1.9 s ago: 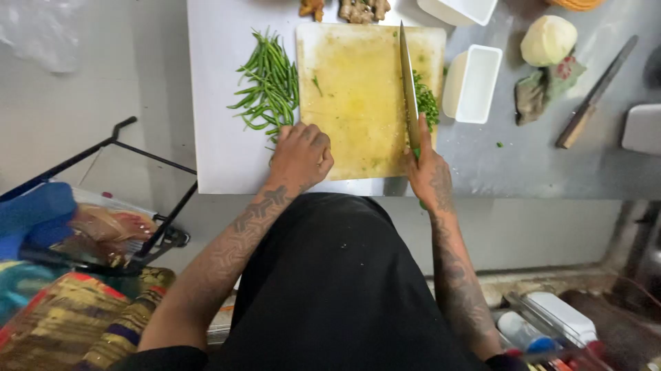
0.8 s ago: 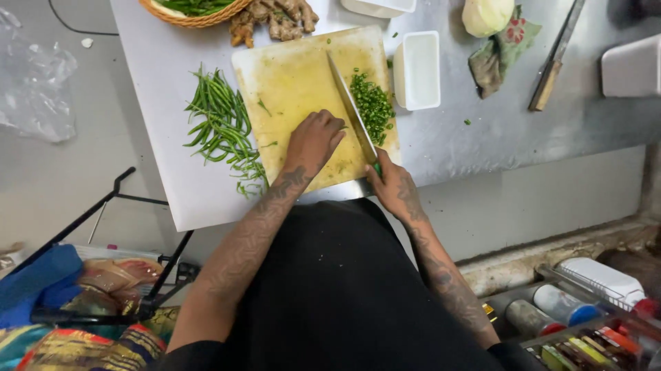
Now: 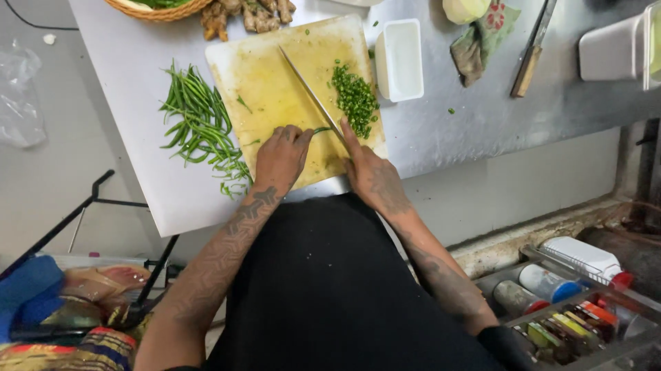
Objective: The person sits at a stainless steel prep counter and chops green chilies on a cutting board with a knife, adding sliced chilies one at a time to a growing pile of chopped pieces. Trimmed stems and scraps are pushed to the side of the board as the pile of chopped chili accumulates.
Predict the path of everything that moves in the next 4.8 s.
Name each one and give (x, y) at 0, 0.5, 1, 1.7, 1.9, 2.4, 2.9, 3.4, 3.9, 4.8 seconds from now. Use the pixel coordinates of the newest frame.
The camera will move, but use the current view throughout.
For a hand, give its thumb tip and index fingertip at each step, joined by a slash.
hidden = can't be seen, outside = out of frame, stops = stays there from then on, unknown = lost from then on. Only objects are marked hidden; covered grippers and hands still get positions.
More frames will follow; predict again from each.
green-handled chef's knife: (321, 108) (323, 116) (314, 102) (314, 113) (309, 102) (308, 108) (311, 113) (304, 104) (301, 110) (306, 113)
left hand: (306, 142)/(309, 132) (305, 146)/(311, 133) (305, 148)/(310, 138) stops
right hand: (345, 161)/(349, 118) (346, 175)/(341, 135) (337, 164)/(337, 124) (332, 170)/(330, 126) (328, 165)/(331, 122) (324, 160)/(326, 119) (329, 171)/(328, 126) (320, 165)/(323, 121) (319, 165)/(321, 125) (320, 170)/(328, 129)

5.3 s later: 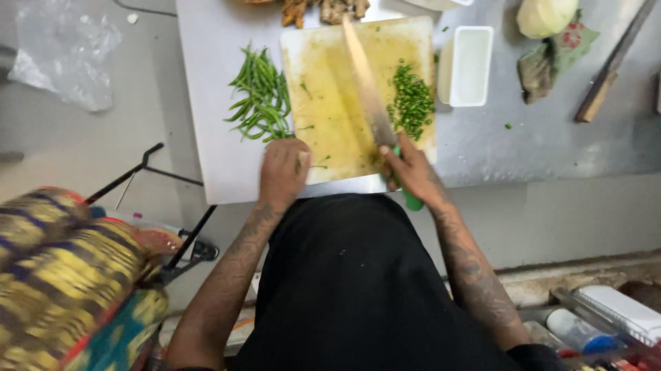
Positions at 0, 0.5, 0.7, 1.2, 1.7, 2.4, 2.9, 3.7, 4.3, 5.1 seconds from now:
green-handled chef's knife: (376, 111) (385, 138) (388, 103) (386, 117) (381, 115) (367, 103) (372, 107) (368, 110) (366, 111) (361, 104)
green chili: hidden hidden (266, 70) (358, 130) (365, 120) (363, 127) stops
left hand: (308, 154)/(304, 150) (284, 73)/(281, 56) (272, 78)/(271, 63) (350, 131)/(346, 118) (356, 129)/(358, 124) (355, 134)/(356, 131) (353, 137)/(354, 132) (351, 140)/(353, 132) stops
right hand: (385, 146)/(393, 138) (395, 177)/(405, 175) (397, 147)/(409, 145) (394, 159)/(401, 150) (400, 178)/(399, 142) (385, 165)/(386, 127) (383, 170)/(388, 131) (378, 171)/(383, 130) (372, 166)/(382, 126) (369, 160)/(379, 119)

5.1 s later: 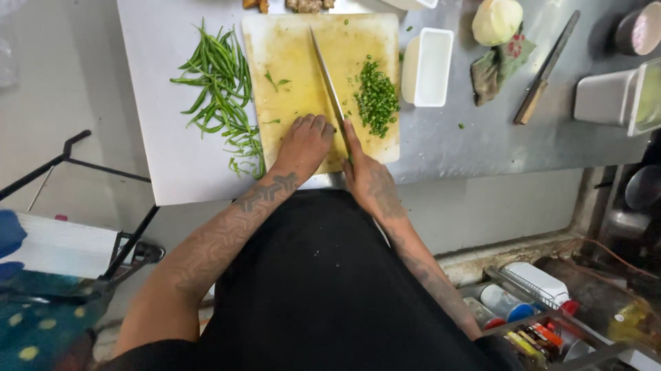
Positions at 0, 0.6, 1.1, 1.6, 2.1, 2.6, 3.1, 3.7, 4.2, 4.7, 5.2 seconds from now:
green-handled chef's knife: (335, 101) (364, 105) (361, 97) (358, 98) (359, 102) (359, 108) (362, 112) (343, 109) (341, 96) (337, 90) (335, 97)
pair of green chilies: hidden hidden hidden (205, 40) (321, 110) (335, 113) (337, 114) (337, 115) (336, 114) (336, 117) (333, 119)
left hand: (323, 141)/(325, 130) (283, 157)/(284, 145) (218, 58)/(202, 37) (213, 53)/(204, 41) (324, 112)/(318, 106) (312, 127)/(308, 105) (331, 124)/(334, 113) (329, 124)/(331, 116) (323, 128)/(330, 118) stops
right hand: (342, 160)/(352, 118) (367, 149)/(379, 111) (363, 148)/(377, 110) (362, 144)/(374, 108) (366, 155)/(378, 116) (364, 159)/(375, 125) (373, 173)/(383, 134) (361, 165)/(363, 133) (355, 160)/(359, 120) (346, 155)/(355, 117) (345, 167)/(353, 123)

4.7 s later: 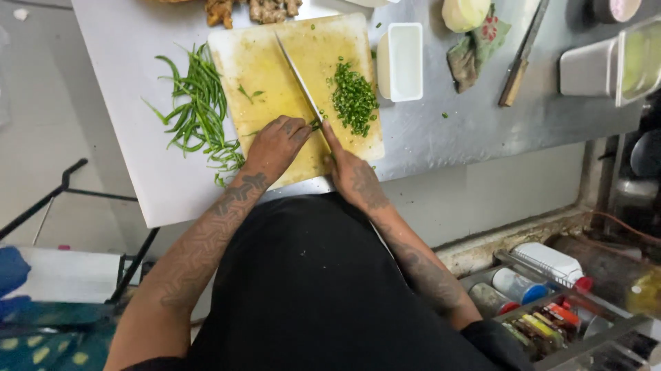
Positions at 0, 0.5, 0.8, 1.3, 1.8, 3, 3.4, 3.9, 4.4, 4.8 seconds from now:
green-handled chef's knife: (310, 99) (310, 105) (309, 105) (318, 114) (319, 127) (300, 109) (312, 120) (300, 113) (289, 97) (325, 120)
pair of green chilies: (314, 125) (312, 126) (313, 124) (310, 133) (309, 132) (306, 128) stops
right hand: (329, 161)/(332, 123) (330, 173)/(331, 128) (329, 175)/(329, 130) (340, 172)/(339, 129) (342, 188)/(342, 149) (322, 171)/(324, 130) (337, 178)/(333, 135) (320, 173)/(321, 133) (320, 157)/(316, 119) (340, 173)/(346, 134)

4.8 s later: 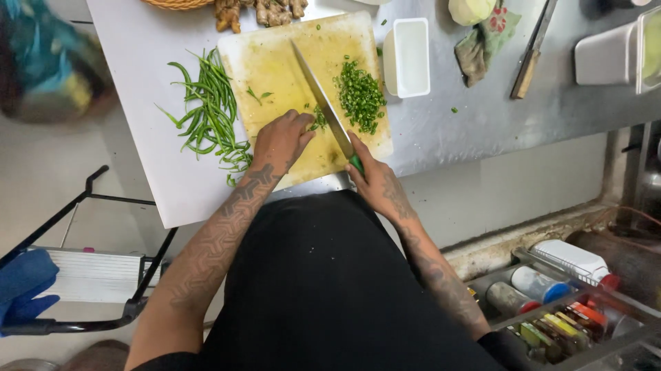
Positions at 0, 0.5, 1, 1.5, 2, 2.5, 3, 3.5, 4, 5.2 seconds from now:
green-handled chef's knife: (330, 116) (328, 122) (330, 120) (313, 109) (321, 117) (335, 103) (338, 109) (338, 112) (334, 110) (352, 118)
small bunch of green chilies: hidden hidden hidden hidden hidden hidden (209, 118) (190, 108) (208, 116) (248, 116)
left hand: (312, 134)/(310, 119) (287, 134)/(280, 124) (318, 139)/(316, 132) (318, 138)/(316, 130) (319, 134)/(315, 130) (255, 144)/(246, 138) (223, 120)/(210, 111) (204, 113)/(199, 102) (217, 125)/(214, 107) (239, 125)/(240, 114)
right hand: (346, 169)/(351, 130) (349, 173)/(350, 137) (355, 178)/(357, 138) (346, 165)/(341, 126) (342, 171)/(339, 132) (350, 154)/(352, 114) (352, 158)/(357, 118) (350, 163)/(355, 123) (348, 165)/(354, 126) (368, 159)/(374, 130)

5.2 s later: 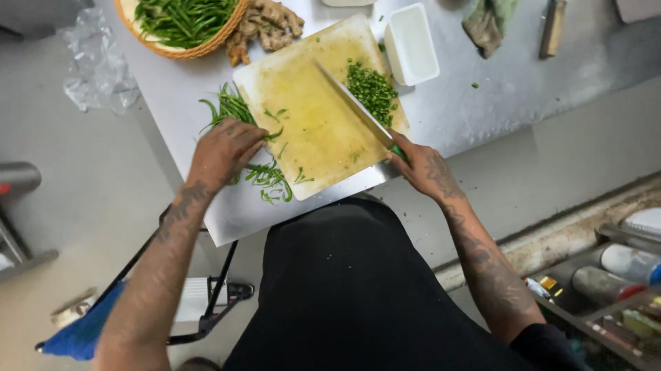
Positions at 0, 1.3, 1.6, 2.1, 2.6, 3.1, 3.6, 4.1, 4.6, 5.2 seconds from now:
green-handled chef's knife: (366, 116) (360, 129) (347, 128) (335, 113) (325, 101) (330, 115) (323, 100) (329, 115) (319, 98) (319, 104)
small bunch of green chilies: (270, 135) (327, 125) (330, 125) (329, 125) (328, 125) (331, 130) stops
left hand: (263, 145)/(263, 135) (324, 138)/(323, 131) (325, 136)/(324, 132) (323, 138)/(324, 130) (321, 135)/(324, 129) (323, 136)/(325, 131) (325, 137)/(325, 136) stops
right hand: (389, 153)/(391, 123) (384, 173)/(385, 144) (378, 176)/(370, 143) (366, 165)/(360, 133) (352, 158)/(349, 120) (353, 173)/(348, 132) (346, 156)/(341, 120) (354, 173)/(348, 133) (339, 152)/(338, 111) (337, 164)/(336, 118)

